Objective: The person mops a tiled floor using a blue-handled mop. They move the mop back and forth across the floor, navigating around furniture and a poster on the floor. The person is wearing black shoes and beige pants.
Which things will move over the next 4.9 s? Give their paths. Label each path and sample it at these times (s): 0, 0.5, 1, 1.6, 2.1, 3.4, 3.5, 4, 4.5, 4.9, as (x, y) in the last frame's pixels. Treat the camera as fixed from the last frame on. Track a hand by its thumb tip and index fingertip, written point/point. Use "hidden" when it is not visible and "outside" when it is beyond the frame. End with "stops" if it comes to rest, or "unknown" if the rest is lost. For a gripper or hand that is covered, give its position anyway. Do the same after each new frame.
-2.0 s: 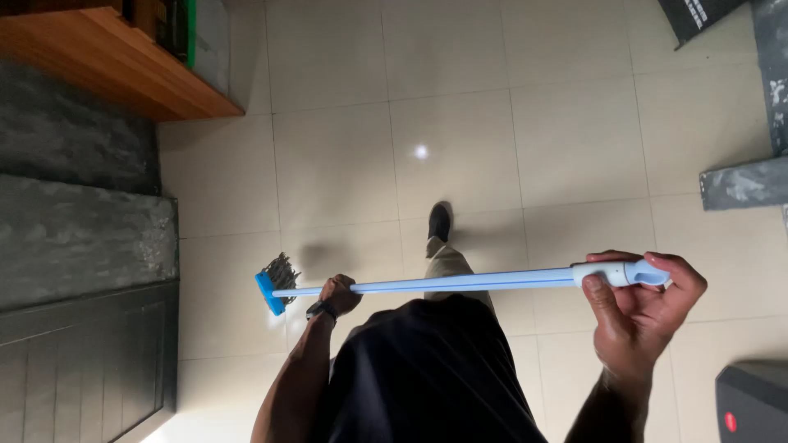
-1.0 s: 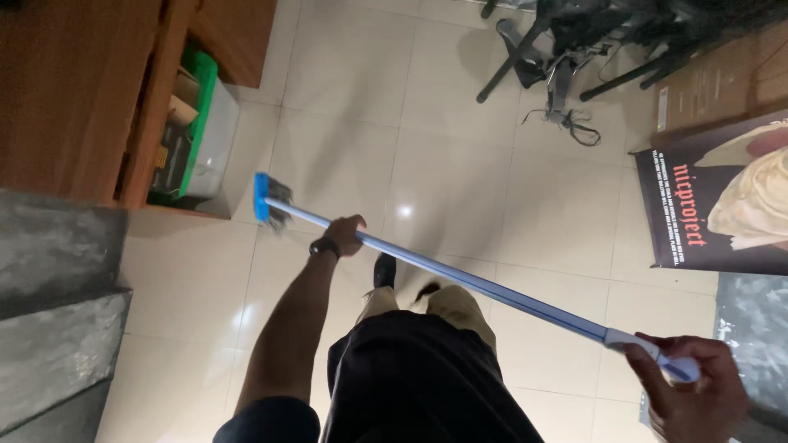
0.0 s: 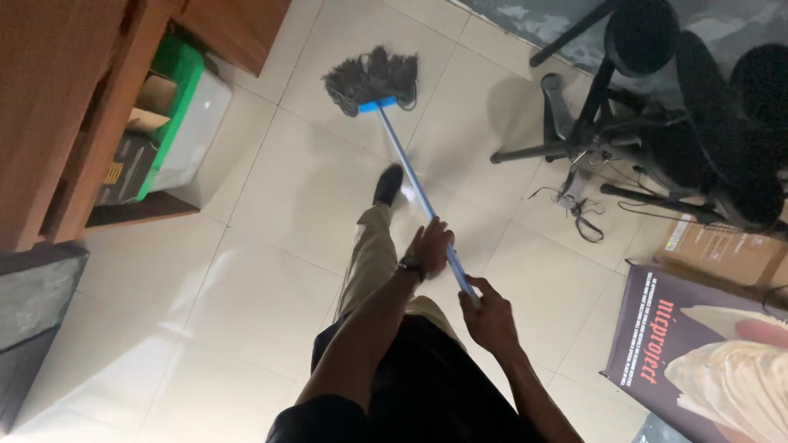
blue-handled string mop: (409, 172) (390, 45) outside (524, 8) outside (378, 30) (364, 30) (509, 169) (490, 193) (347, 126)
left hand: (453, 250)/(450, 241) (464, 148)/(453, 145) (440, 68)/(435, 69) (557, 95)/(551, 94) (445, 58)/(435, 62) (435, 113)/(425, 113) (423, 119)/(416, 117) (559, 234)/(552, 232) (527, 252)/(521, 252) (396, 191)/(395, 187)
right hand: (463, 292)/(465, 280) (466, 166)/(467, 157) (449, 60)/(446, 50) (578, 44)/(584, 56) (440, 29)/(447, 23) (447, 116)/(446, 114) (445, 135)/(433, 120) (630, 253)/(624, 253) (595, 267)/(591, 270) (413, 216)/(411, 209)

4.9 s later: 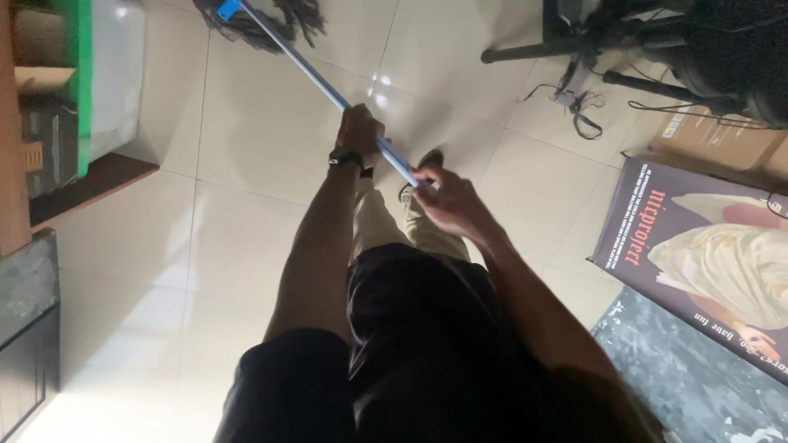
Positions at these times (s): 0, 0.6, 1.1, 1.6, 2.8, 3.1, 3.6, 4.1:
blue-handled string mop: (315, 78) (414, 153) (272, 140) (523, 229) (436, 239) (320, 216) (500, 283) (342, 250)
left hand: (385, 143)/(383, 138) (483, 224)/(481, 220) (343, 179)/(340, 176) (566, 291)/(565, 283) (466, 255)/(466, 252) (390, 222)/(382, 222) (558, 329)/(553, 318) (419, 240)/(412, 241)
right hand: (419, 197)/(415, 185) (530, 267)/(541, 270) (377, 222)/(379, 219) (644, 358)/(636, 351) (514, 371)/(509, 339) (428, 315)/(415, 286) (599, 408)/(598, 411) (444, 354)/(438, 330)

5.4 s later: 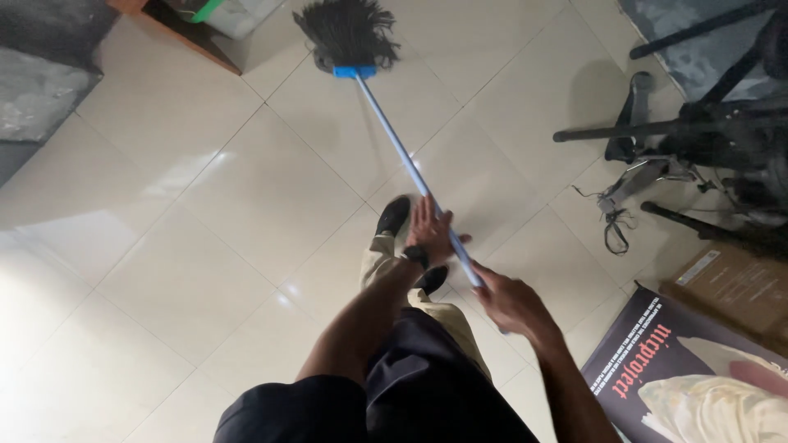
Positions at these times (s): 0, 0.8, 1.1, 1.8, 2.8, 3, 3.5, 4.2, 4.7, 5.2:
blue-handled string mop: (401, 151) (466, 271) (380, 190) (372, 205) (310, 152) (337, 179) (454, 356) (327, 161) (382, 244) (359, 191)
left hand: (473, 240)/(450, 214) (490, 350)/(479, 334) (414, 248)/(408, 242) (419, 295)/(429, 271) (360, 253)/(365, 216) (389, 276)/(408, 246) outside/(493, 438) (378, 238)/(384, 202) (443, 338)/(446, 312) (406, 264)/(411, 247)
right hand: (479, 289)/(469, 264) (548, 421)/(534, 422) (436, 304)/(438, 288) (420, 336)/(422, 317) (352, 255)/(352, 235) (399, 299)/(398, 277) outside (379, 267)/(381, 256) (455, 383)/(457, 355) (411, 309)/(416, 277)

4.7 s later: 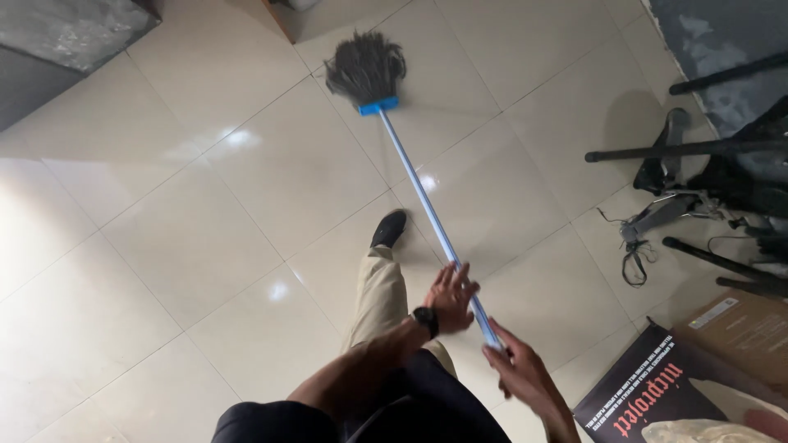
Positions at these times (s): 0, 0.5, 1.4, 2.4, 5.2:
blue-handled string mop: (425, 201) (412, 143) outside (462, 353) outside
left hand: (469, 311)/(476, 285) (442, 230)/(448, 215) outside outside outside
right hand: (488, 344)/(490, 321) (452, 261)/(457, 236) outside outside outside

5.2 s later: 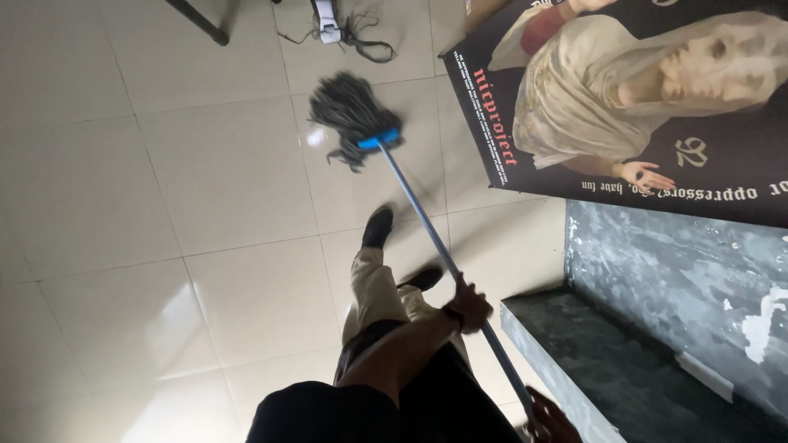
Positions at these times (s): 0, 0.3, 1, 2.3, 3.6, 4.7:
blue-handled string mop: (435, 239) (466, 215) (472, 250) (561, 294) (537, 349) (392, 356)
left hand: (472, 302)/(478, 307) (492, 284)/(490, 283) (522, 320)/(516, 314) (603, 321)/(601, 319) (596, 383)/(592, 371) (460, 335)/(456, 319)

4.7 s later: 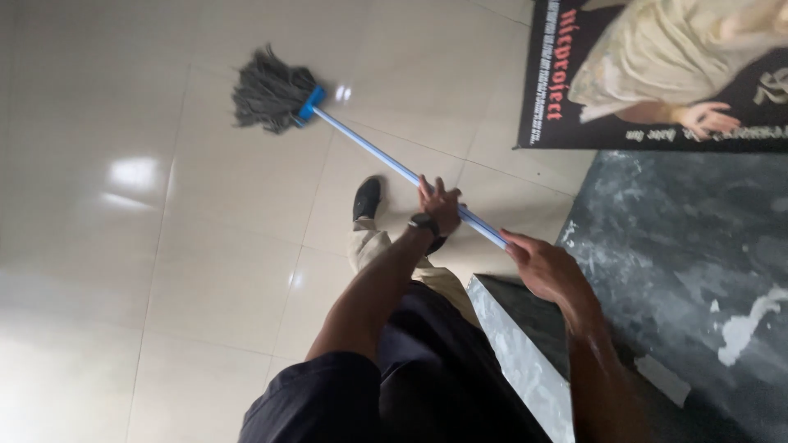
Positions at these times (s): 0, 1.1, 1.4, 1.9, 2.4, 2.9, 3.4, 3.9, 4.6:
blue-handled string mop: (390, 164) (649, 200) (627, 229) (503, 295) (278, 230) (343, 239) (557, 326) (425, 262) (405, 255)
left hand: (453, 210)/(457, 192) (607, 264)/(640, 242) (606, 296)/(618, 288) (522, 364)/(506, 352) (349, 256)/(332, 248) (395, 278)/(398, 265) (595, 381)/(587, 373) (466, 305)/(467, 303) (443, 283)/(442, 271)
right hand: (509, 240)/(498, 233) (647, 271)/(640, 266) (623, 343)/(619, 340) (540, 442)/(542, 417) (341, 328)/(343, 307) (447, 342)/(442, 323) outside (523, 384)/(525, 369) (509, 346)/(502, 339)

